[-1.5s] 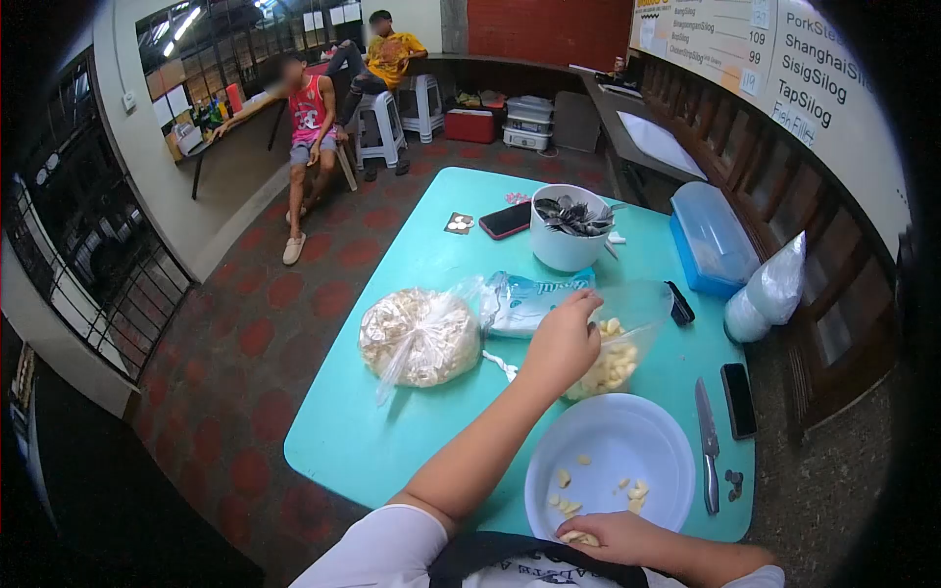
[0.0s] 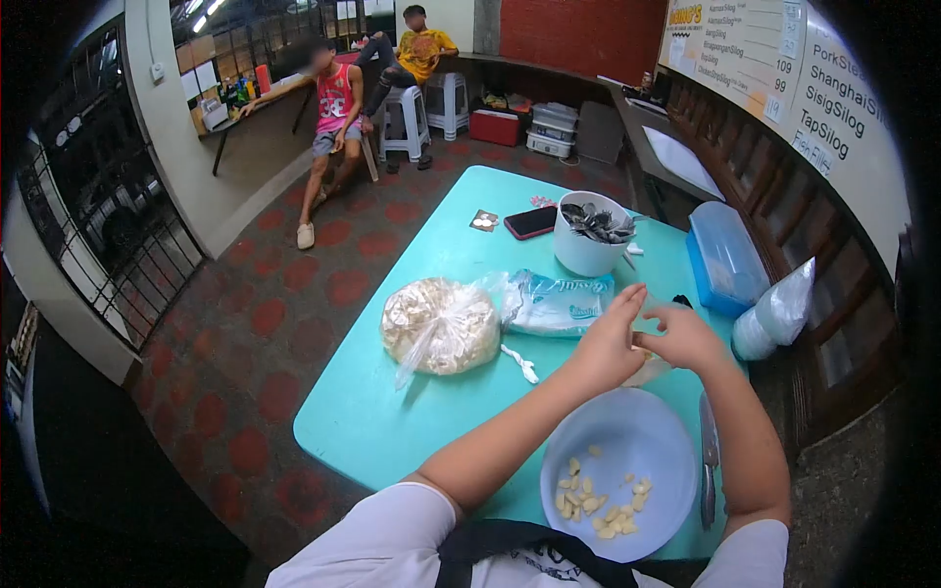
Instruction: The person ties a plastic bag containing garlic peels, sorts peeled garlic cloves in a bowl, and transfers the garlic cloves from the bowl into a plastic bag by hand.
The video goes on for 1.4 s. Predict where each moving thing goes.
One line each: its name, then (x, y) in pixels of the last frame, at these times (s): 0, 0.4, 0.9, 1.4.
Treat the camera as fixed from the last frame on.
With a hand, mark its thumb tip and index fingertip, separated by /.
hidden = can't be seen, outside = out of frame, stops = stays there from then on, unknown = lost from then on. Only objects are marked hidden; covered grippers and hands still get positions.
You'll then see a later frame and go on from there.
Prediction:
handful of peeled garlic cloves: (616, 520) (616, 520) (578, 519) (570, 526)
right hand: (639, 340)/(650, 317) (609, 475)/(619, 462) (572, 535)/(573, 516) (560, 541)/(567, 535)

